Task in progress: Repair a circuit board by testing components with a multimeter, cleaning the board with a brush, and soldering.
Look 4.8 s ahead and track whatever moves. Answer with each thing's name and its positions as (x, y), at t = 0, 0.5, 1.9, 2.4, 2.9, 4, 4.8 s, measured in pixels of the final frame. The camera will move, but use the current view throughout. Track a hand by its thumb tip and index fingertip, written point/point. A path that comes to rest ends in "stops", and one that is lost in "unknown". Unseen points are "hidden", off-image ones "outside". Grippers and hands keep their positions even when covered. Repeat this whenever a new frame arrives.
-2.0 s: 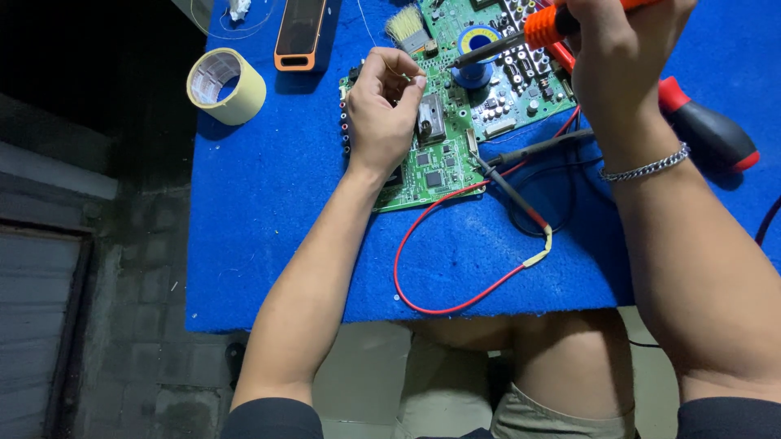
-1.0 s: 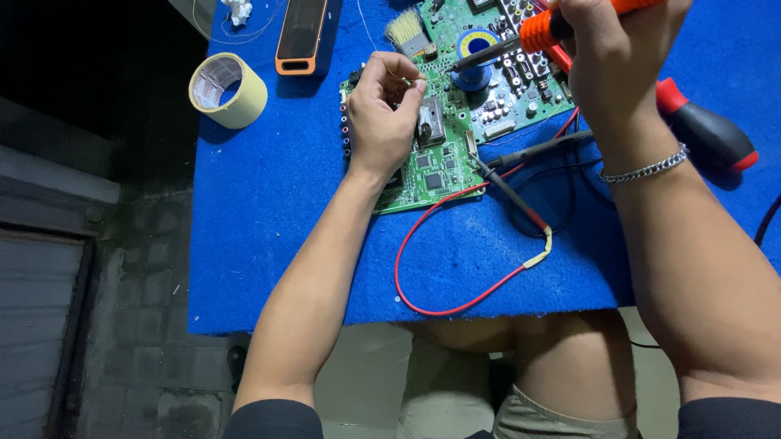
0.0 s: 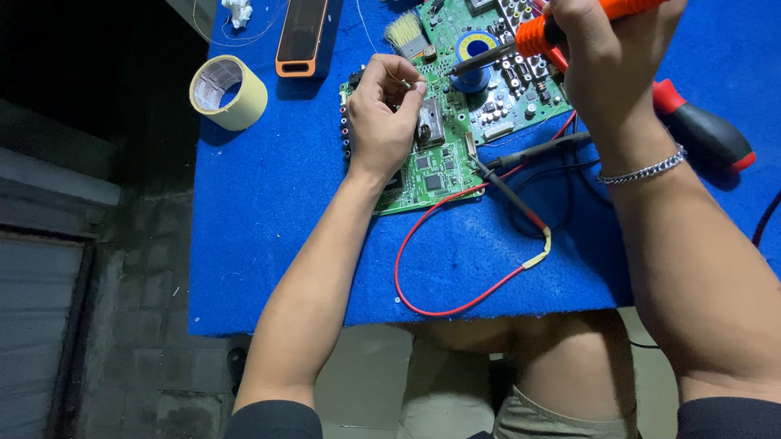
orange soldering iron: (556, 29) hidden hidden hidden (555, 32) (510, 44) hidden
thin jumper wire: (369, 38) (369, 37) (358, 77) (351, 96) (344, 96) (374, 55) (364, 59)
left hand: (420, 85)/(415, 81) (420, 84)/(416, 82) (393, 126)/(381, 105) (371, 120)/(371, 108) (353, 116)/(360, 113) (399, 104)/(402, 104) (395, 97)/(395, 95)

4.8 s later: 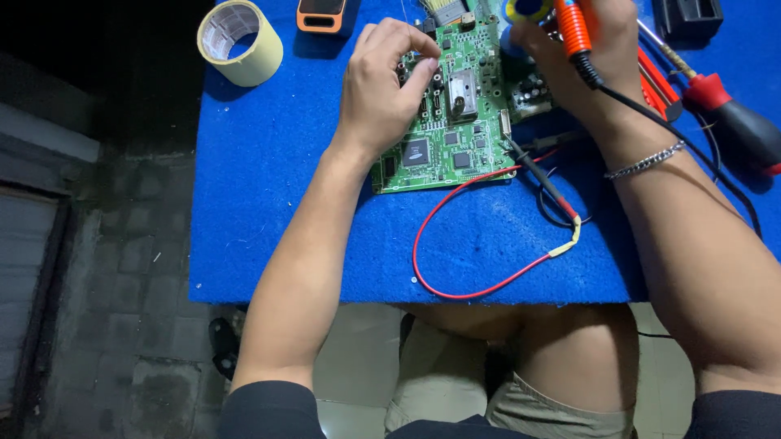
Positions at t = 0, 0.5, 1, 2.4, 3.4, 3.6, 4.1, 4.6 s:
orange soldering iron: hidden hidden hidden (633, 115) (632, 114) (630, 116) (622, 131) (619, 136)
left hand: (433, 61)/(434, 59) (440, 78)/(441, 79) (463, 110)/(461, 112) (464, 114)/(463, 111) (464, 114)/(464, 111) (461, 114)/(464, 110) stops

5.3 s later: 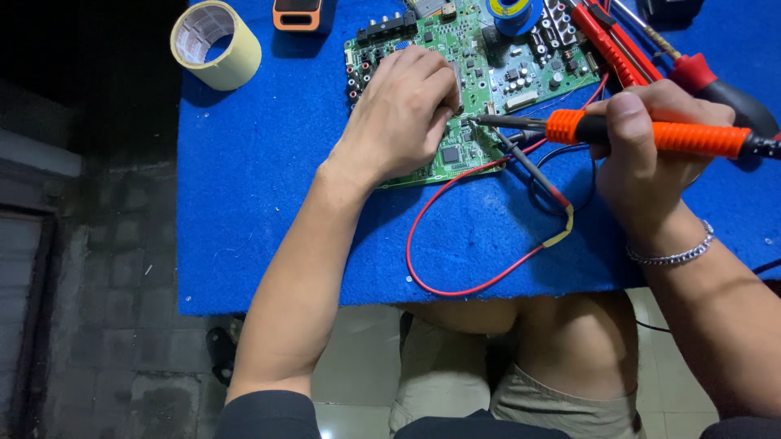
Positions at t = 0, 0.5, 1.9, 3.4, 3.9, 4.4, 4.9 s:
orange soldering iron: (598, 129) (598, 131) (611, 120) (592, 142) (578, 156) (602, 141) (646, 111)
right hand: (626, 98)/(597, 105) (622, 103)/(595, 113) (648, 83)/(605, 114) (613, 115)/(582, 126) (594, 136)/(578, 147) (631, 123)/(599, 123) (692, 91)/(641, 92)

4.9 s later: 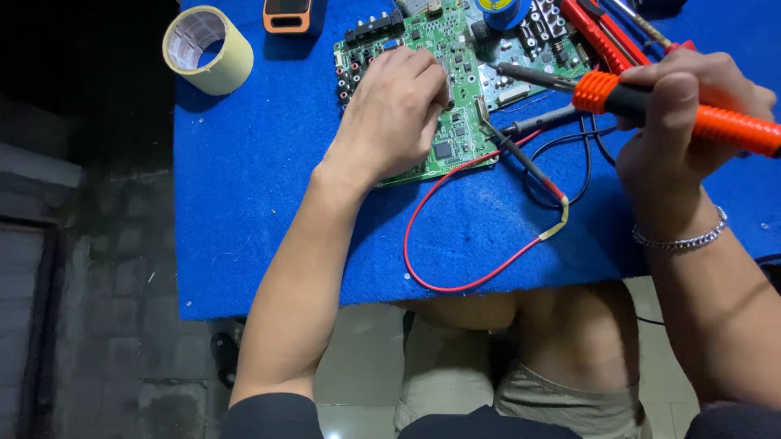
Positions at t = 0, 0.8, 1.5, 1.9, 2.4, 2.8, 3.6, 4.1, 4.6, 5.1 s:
orange soldering iron: (635, 102) (626, 107) (731, 49) outside outside (755, 17) outside outside (716, 23) (663, 57)
blue solder spool: (502, 10) (502, 10) (502, 10) (502, 10) (502, 10) (502, 10) (559, 7) (598, 5) (585, 55) (420, 130)
left hand: (434, 103)/(434, 104) (438, 108)/(436, 103) (447, 99)/(439, 95) (451, 106)/(439, 103) (444, 97)/(439, 99) (447, 103)/(440, 99) outside outside (634, 75)/outside (443, 103)/(420, 90)
right hand: (677, 81)/(629, 84) (665, 86)/(623, 89) outside/(735, 38) outside outside/(777, 4) outside/(758, 5) (752, 11)/outside (674, 10)/outside (666, 33)/(697, 3) (674, 64)/(657, 27)

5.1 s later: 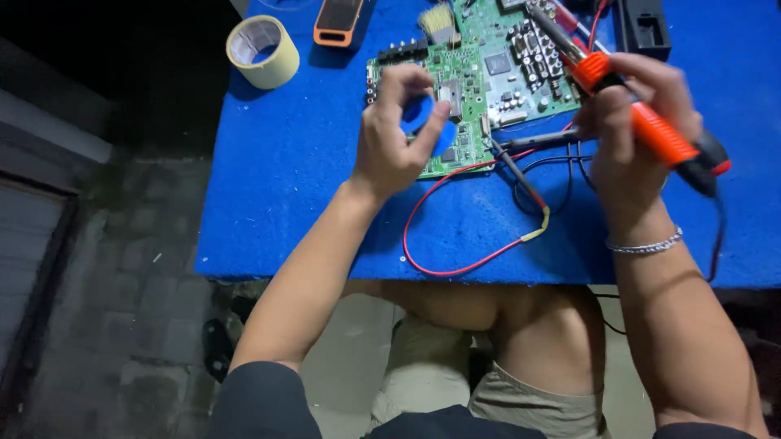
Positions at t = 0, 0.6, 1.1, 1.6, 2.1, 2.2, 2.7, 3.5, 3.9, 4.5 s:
orange soldering iron: (613, 90) (585, 131) (606, 114) (603, 112) (602, 112) (601, 113) (598, 113) (599, 109) (591, 112) (582, 116)
blue solder spool: (426, 124) (429, 137) (431, 135) (431, 135) (431, 135) (430, 135) (432, 137) (367, 115) (340, 106) (340, 106)
left hand: (446, 105)/(430, 93) (436, 114)/(437, 109) (435, 115)/(437, 110) (435, 117)/(437, 112) (435, 117)/(439, 113) (436, 116)/(439, 113) (437, 116)/(440, 113) (385, 95)/(355, 70) (453, 103)/(450, 86) (457, 120)/(452, 118)
right hand: (615, 94)/(613, 69) (599, 107)/(586, 118) (625, 85)/(608, 107) (621, 83)/(600, 104) (619, 83)/(598, 102) (618, 83)/(598, 102) (616, 83)/(594, 101) (618, 78)/(597, 99) (608, 82)/(589, 100) (596, 85)/(579, 107)

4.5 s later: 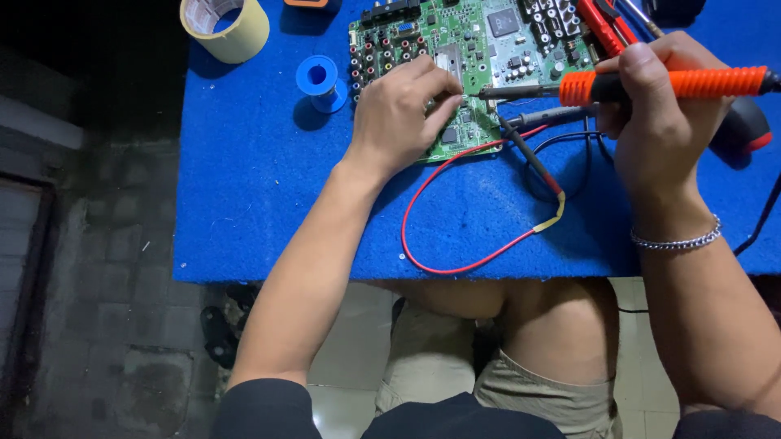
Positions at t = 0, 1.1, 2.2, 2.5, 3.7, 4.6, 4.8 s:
orange soldering iron: (611, 87) (604, 93) (569, 144) (565, 153) (571, 147) stops
right hand: (632, 47)/(607, 74) (619, 56)/(601, 81) (577, 123)/(576, 154) (574, 134)/(568, 155) (584, 127)/(570, 138) (584, 125)/(571, 135) (594, 125)/(577, 132)

